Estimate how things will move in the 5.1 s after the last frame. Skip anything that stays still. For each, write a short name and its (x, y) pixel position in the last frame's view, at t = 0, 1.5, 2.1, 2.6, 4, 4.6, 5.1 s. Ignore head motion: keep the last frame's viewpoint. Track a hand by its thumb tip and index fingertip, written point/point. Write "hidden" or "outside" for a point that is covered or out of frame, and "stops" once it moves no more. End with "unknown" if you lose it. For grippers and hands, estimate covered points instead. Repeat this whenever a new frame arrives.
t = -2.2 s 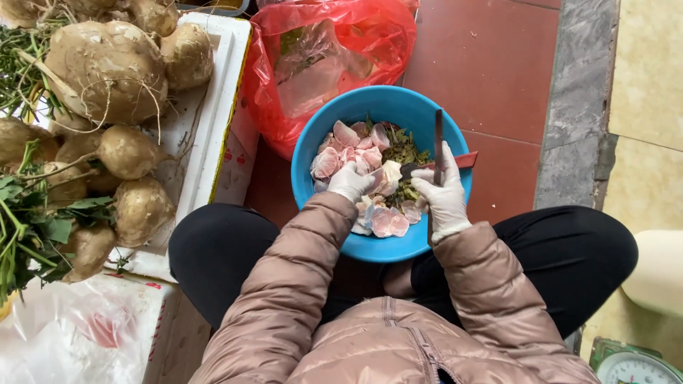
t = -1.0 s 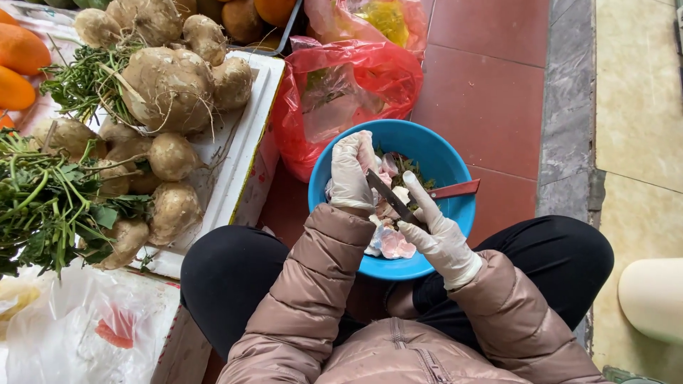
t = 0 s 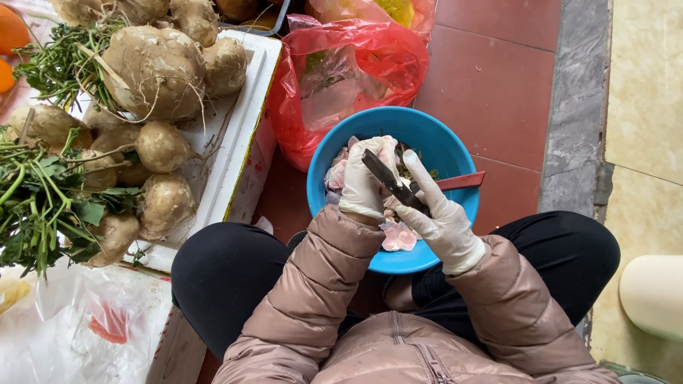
knife with dark blade and wooden handle: (403, 193) (458, 182) (407, 229) stops
pink pomelo segment: (384, 171) (402, 188) (387, 171) (393, 173) (403, 172) (386, 163) (380, 172)
left hand: (381, 138)/(385, 153) (417, 165)/(421, 164) (381, 144)/(402, 145) (389, 147)/(396, 144) (410, 164)/(412, 159) (373, 144)/(378, 131) (368, 157)/(374, 143)
right hand: (391, 210)/(404, 160) (464, 171)/(449, 156) (395, 220)/(415, 206) (395, 176)/(398, 166) (410, 167)/(410, 173) (408, 174)/(404, 178) (386, 186)/(386, 190)

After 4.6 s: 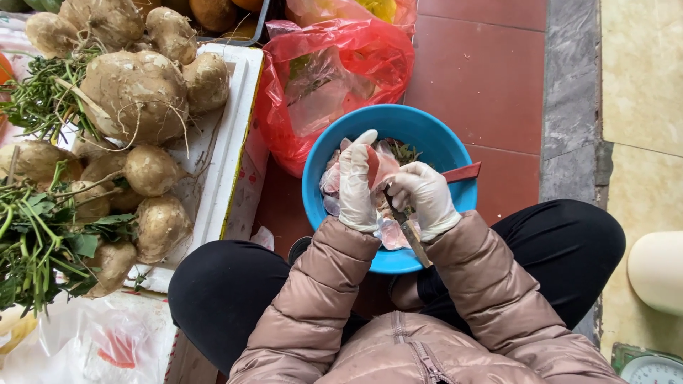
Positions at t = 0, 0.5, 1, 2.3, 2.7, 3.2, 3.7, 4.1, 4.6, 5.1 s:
pink pomelo segment: (372, 166) (368, 176) (379, 180) (380, 158) (389, 152) (392, 158) (395, 163) (398, 163) (391, 167) (389, 169)
left hand: (356, 150)/(361, 135) (354, 162)/(360, 146) (361, 161)/(378, 154) (366, 156)/(361, 136) (378, 152)/(378, 146) (387, 159)/(380, 143) (393, 159)/(399, 147) (408, 169)/(405, 155) (396, 170)/(391, 161) (398, 169)/(392, 156)
right hand: (396, 175)/(393, 179) (376, 189)/(376, 193) (400, 178)/(401, 180) (394, 169)/(408, 120) (396, 162)/(398, 146) (403, 162)/(401, 151) (407, 161)/(408, 157) (404, 172)/(406, 168) (396, 174)/(400, 163) (404, 167)/(402, 158)

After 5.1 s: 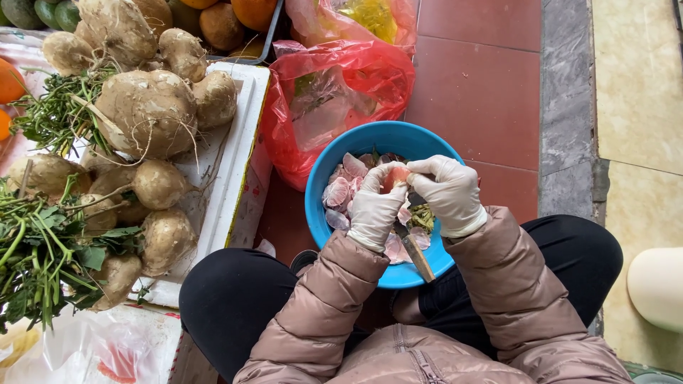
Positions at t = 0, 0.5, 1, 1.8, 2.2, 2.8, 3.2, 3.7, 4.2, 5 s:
pink pomelo segment: (396, 177) (396, 179) (382, 174) (381, 185) (382, 185) (366, 186) (381, 179) (401, 189) (422, 194) (417, 187)
thin pale pink piece of pomelo membrane: hidden hidden hidden hidden (393, 183) (441, 156) hidden hidden hidden hidden
left hand: (404, 177)/(398, 164) (391, 175)/(392, 168) (390, 175)/(377, 163) (365, 162)/(384, 163) (370, 161)/(380, 157) (362, 150)/(376, 163) (348, 154)/(377, 147) (395, 176)/(397, 171) (417, 180)/(419, 175) (414, 176)/(414, 168)
right hand: (410, 176)/(408, 166) (408, 175)/(411, 168) (397, 192)/(398, 184) (386, 198)/(388, 197) (391, 201)/(391, 198) (444, 161)/(449, 169) (398, 189)/(401, 179) (412, 186)/(412, 180) (431, 185)/(433, 183) (435, 193)/(434, 187)

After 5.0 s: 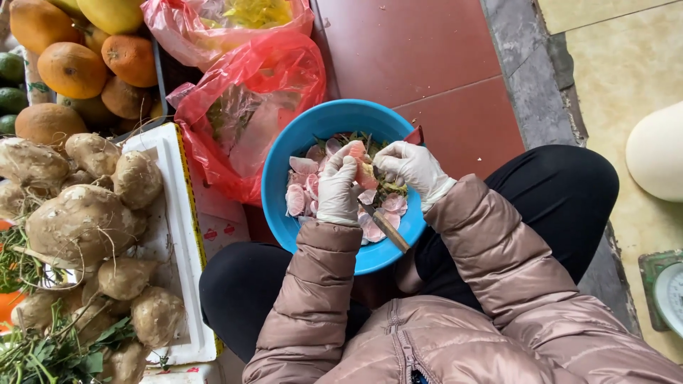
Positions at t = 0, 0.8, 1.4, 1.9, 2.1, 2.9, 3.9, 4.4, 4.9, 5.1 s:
left hand: (352, 156)/(353, 145) (360, 156)/(359, 146) (364, 167)/(353, 144) (373, 174)/(359, 136) (367, 175)/(347, 138) (363, 166)/(348, 140) (365, 167)/(343, 135) (365, 167)/(342, 136) (364, 171)/(348, 145) (365, 171)/(350, 144)
right hand: (378, 166)/(379, 158) (378, 171)/(378, 159) (375, 178)/(375, 172) (373, 180)/(376, 178) (381, 171)/(384, 168) (379, 174)/(378, 171) (378, 180)/(380, 177) (379, 183)/(379, 180) stops

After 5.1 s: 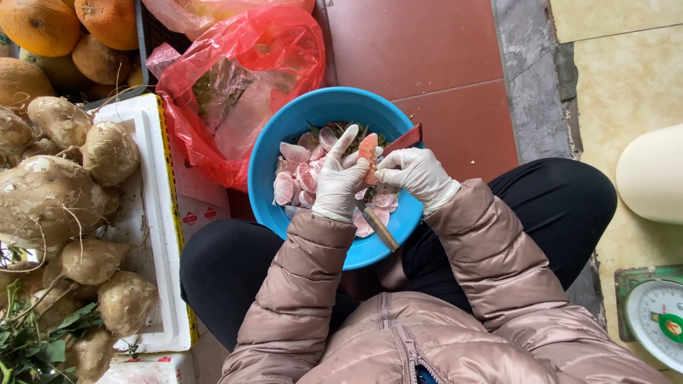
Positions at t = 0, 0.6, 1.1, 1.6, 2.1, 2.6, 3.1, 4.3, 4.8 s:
knife with dark blade and wooden handle: (369, 214) (369, 214) (369, 214) (369, 214) (369, 214) (369, 214) (386, 231) (394, 195) (373, 220)
pink pomelo segment: (368, 157) (369, 159) (368, 156) (361, 150) (358, 150) (351, 152) (345, 159) (319, 156) (314, 155)
left hand: (366, 159)/(351, 129) (365, 163)/(357, 138) (363, 158)/(347, 128) (359, 155)/(339, 121) (337, 142)/(347, 119) (334, 140)/(344, 123) (313, 136)/(344, 125) (270, 144)/(311, 112) (276, 151)/(306, 114)
right hand: (380, 175)/(377, 171) (381, 176)/(377, 170) (379, 167)/(379, 159) (382, 167)/(381, 159) (370, 183)/(378, 187) (384, 149)/(382, 137) (363, 214)/(367, 184) (388, 192)/(378, 171) (378, 224)/(360, 195)

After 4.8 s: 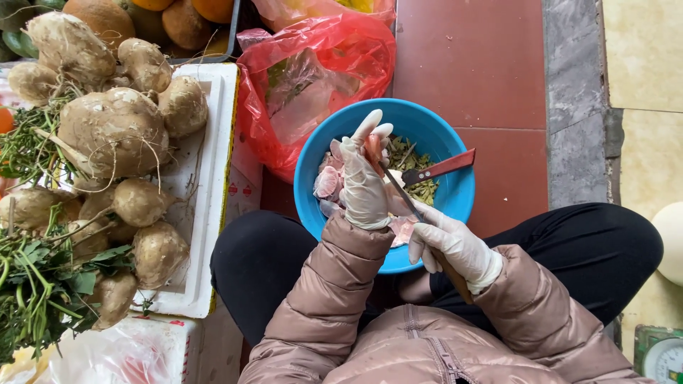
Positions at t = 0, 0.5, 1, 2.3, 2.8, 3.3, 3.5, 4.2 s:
knife with dark blade and wooden handle: (419, 219) (454, 205) (416, 218) (406, 214) (405, 211) (407, 195) (400, 205) (400, 190)
pink pomelo segment: (374, 153) (367, 155) (365, 150) (371, 162) (372, 162) (379, 170) (375, 161) (385, 174)
left hand: (342, 141)/(373, 116) (332, 139)/(355, 115) (328, 135)/(355, 111) (343, 138)/(371, 122) (344, 140)/(371, 127) (353, 140)/(376, 131) (355, 142)/(376, 133) (360, 135)/(379, 145)
right hand: (419, 226)/(403, 199) (425, 207)/(433, 166) (410, 228)/(402, 176) (401, 232)/(407, 173) (393, 224)/(399, 169) (395, 216)/(396, 164) (392, 224)/(393, 170) (389, 210)/(388, 164)

